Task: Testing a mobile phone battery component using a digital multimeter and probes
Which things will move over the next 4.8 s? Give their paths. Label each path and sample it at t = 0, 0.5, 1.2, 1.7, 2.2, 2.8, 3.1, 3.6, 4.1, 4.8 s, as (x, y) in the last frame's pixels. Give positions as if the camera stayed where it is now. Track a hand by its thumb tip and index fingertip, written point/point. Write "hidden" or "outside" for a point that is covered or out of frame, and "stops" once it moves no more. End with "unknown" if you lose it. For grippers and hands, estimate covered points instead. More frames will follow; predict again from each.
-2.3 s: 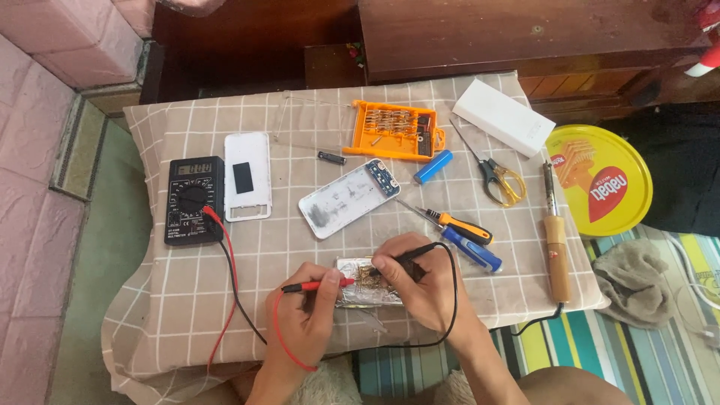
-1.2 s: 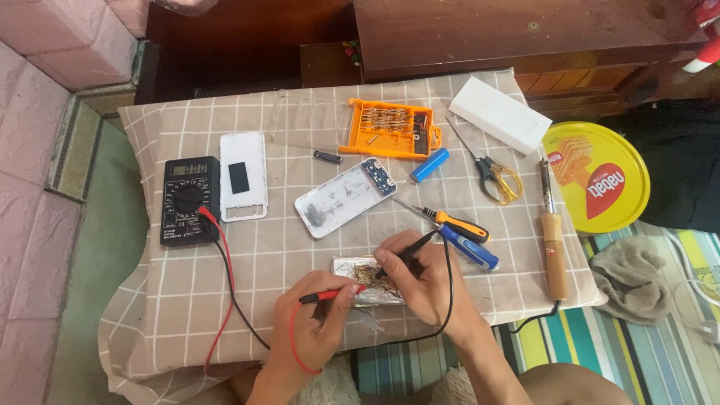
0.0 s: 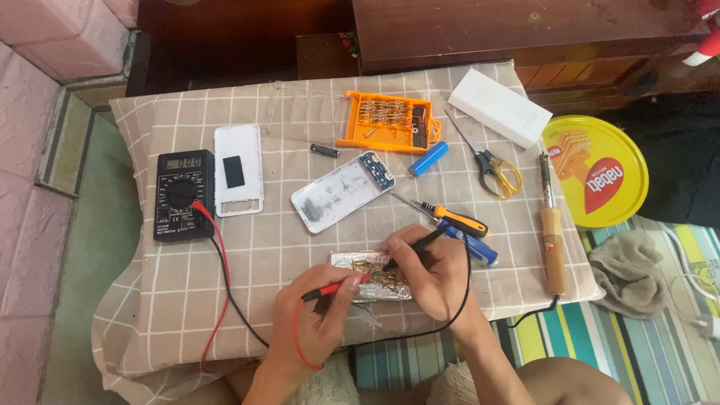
left hand: (352, 283)/(360, 283) (351, 278)/(359, 281) (353, 279)/(361, 281) (353, 279)/(359, 282) (353, 280)/(361, 281) (353, 278)/(361, 281) (353, 277)/(359, 281) (345, 271)/(355, 273) stops
right hand: (394, 246)/(386, 259) (392, 246)/(383, 258) (390, 247)/(385, 258) (383, 255)/(385, 263) (390, 249)/(389, 261) stops

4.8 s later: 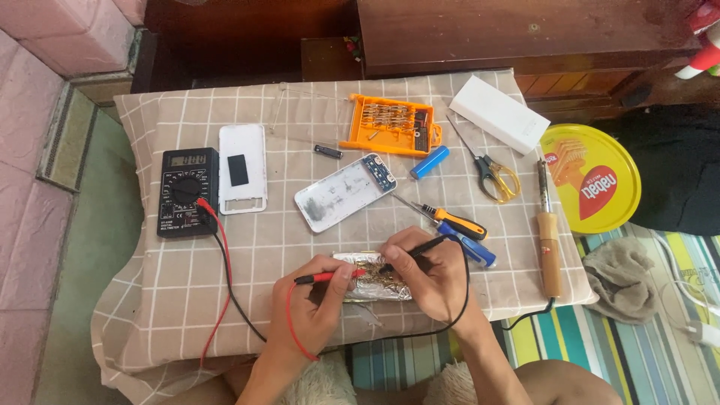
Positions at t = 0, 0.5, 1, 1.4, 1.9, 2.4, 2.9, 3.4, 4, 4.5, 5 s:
red multimeter probe: (325, 277) (326, 276) (324, 277) (325, 276) (326, 277) (325, 276) (322, 276) (322, 276) (316, 274) (310, 279) (313, 280)
left hand: (348, 270)/(355, 275) (347, 272)/(356, 275) (346, 272)/(353, 276) (347, 271)/(354, 274) (348, 272)/(355, 275) (346, 271)/(354, 278) (344, 272)/(350, 280) (342, 273)/(350, 281) (337, 267)/(343, 277) (329, 269)/(336, 280) (332, 270)/(336, 274)

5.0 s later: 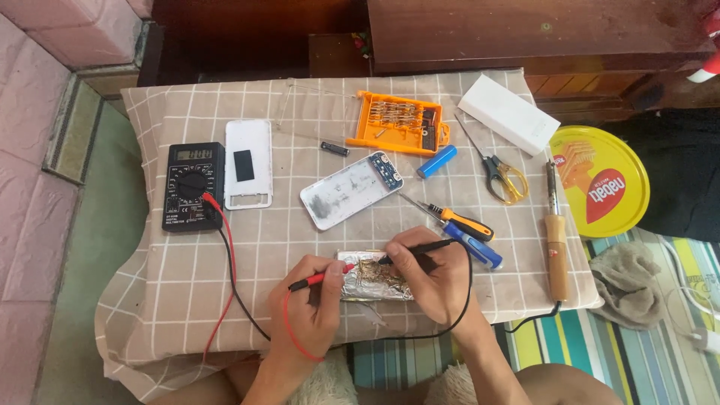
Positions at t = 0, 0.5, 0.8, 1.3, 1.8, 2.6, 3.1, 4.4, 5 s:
red multimeter probe: (318, 278) (331, 282) (339, 286) (337, 282) (335, 277) (335, 276) (332, 278) (342, 285) (345, 284)
left hand: (337, 268)/(342, 272) (351, 274)/(356, 274) (360, 280)/(366, 276) (358, 274)/(364, 275) (357, 272)/(362, 273) (356, 272)/(363, 272) (355, 271)/(362, 274) (365, 280)/(370, 276) (366, 279)/(371, 275)

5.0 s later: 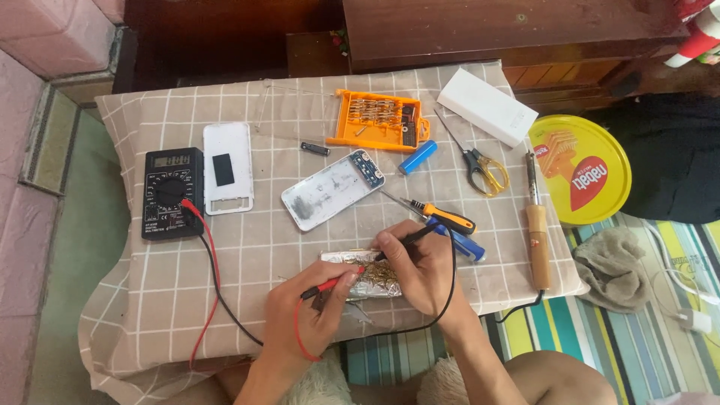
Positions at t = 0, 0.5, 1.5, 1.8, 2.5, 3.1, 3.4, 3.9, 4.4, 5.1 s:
red multimeter probe: (330, 285) (332, 290) (333, 292) (337, 302) (298, 302) (365, 292) (376, 270) (351, 271) (330, 274) (339, 295)
black multimeter probe: (407, 240) (406, 241) (425, 242) (418, 242) (467, 241) (470, 266) (466, 277) (419, 298) (457, 286) (452, 284)
silver foil-wrapped battery: (362, 275) (362, 275) (362, 275) (362, 275) (362, 275) (373, 277) (369, 264) (367, 260) (371, 301) (363, 306)
left hand: (351, 278)/(356, 274) (353, 283)/(358, 277) (356, 285)/(363, 275) (362, 296)/(365, 281) (324, 286)/(334, 276) (385, 289)/(396, 263) (369, 281)/(391, 253) (370, 281)/(376, 245) (353, 269)/(373, 300) (382, 332)/(380, 285)
right hand: (381, 239)/(374, 247) (381, 238)/(373, 249) (401, 239)/(388, 248) (392, 242)/(384, 250) (446, 238)/(433, 223) (447, 263)/(434, 255) (447, 269)/(434, 259) (396, 298)/(383, 293) (410, 278)/(426, 283) (405, 309)/(428, 295)

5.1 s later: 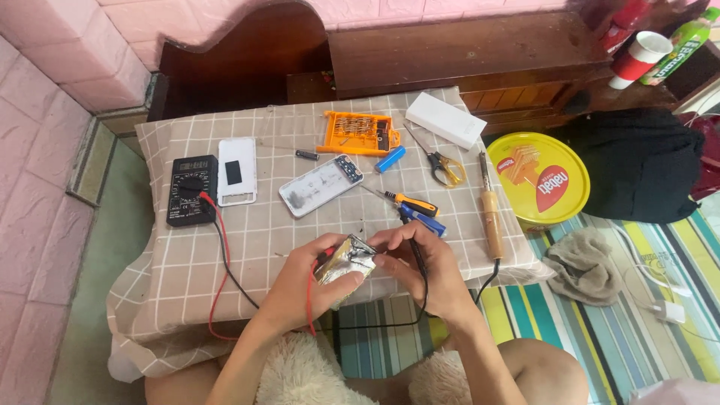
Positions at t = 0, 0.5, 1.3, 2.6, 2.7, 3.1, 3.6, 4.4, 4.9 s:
red multimeter probe: (327, 253) (335, 258) (338, 236) stops
black multimeter probe: (412, 242) (409, 249) (394, 247) (389, 237) stops
silver foil-wrapped battery: (345, 262) (352, 269) (337, 244) (342, 252) stops
right hand: (377, 262)/(394, 251) (370, 272)/(387, 259) (366, 256)/(372, 244) (370, 244)/(368, 241) (369, 243)/(370, 235) (371, 240)/(371, 233) (371, 243)/(377, 238) (370, 240)/(372, 233) (369, 241)/(369, 231)

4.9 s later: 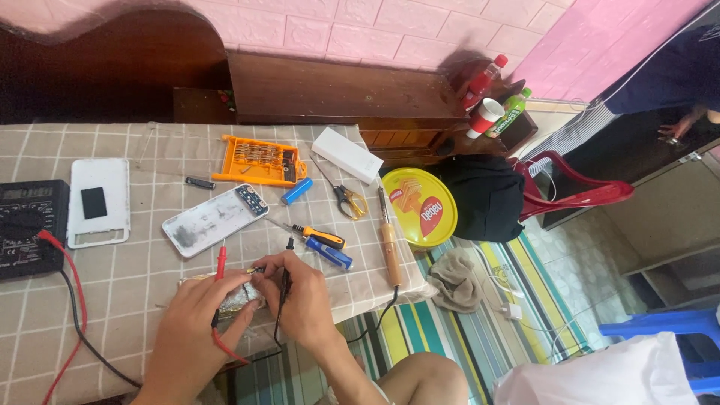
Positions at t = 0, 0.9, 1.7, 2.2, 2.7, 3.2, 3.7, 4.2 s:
red multimeter probe: (219, 273) (221, 288) (230, 288) (162, 305) (188, 312) (191, 314) stops
black multimeter probe: (286, 273) (288, 274) (287, 272) (297, 285) (312, 298) (303, 295) stops
left hand: (251, 315)/(248, 277) (209, 310)/(225, 274) (209, 305)/(212, 288) (205, 300)/(213, 288) (222, 314)/(217, 300) (222, 313)/(214, 316) (231, 313)/(219, 313) (229, 313)/(219, 312)
right hand: (258, 281)/(259, 271) (260, 279)/(263, 275) (258, 282)/(255, 271) (270, 283)/(261, 287) (277, 297)/(275, 289) (262, 294)/(270, 308) (259, 296)/(268, 307) (257, 294)/(266, 304)

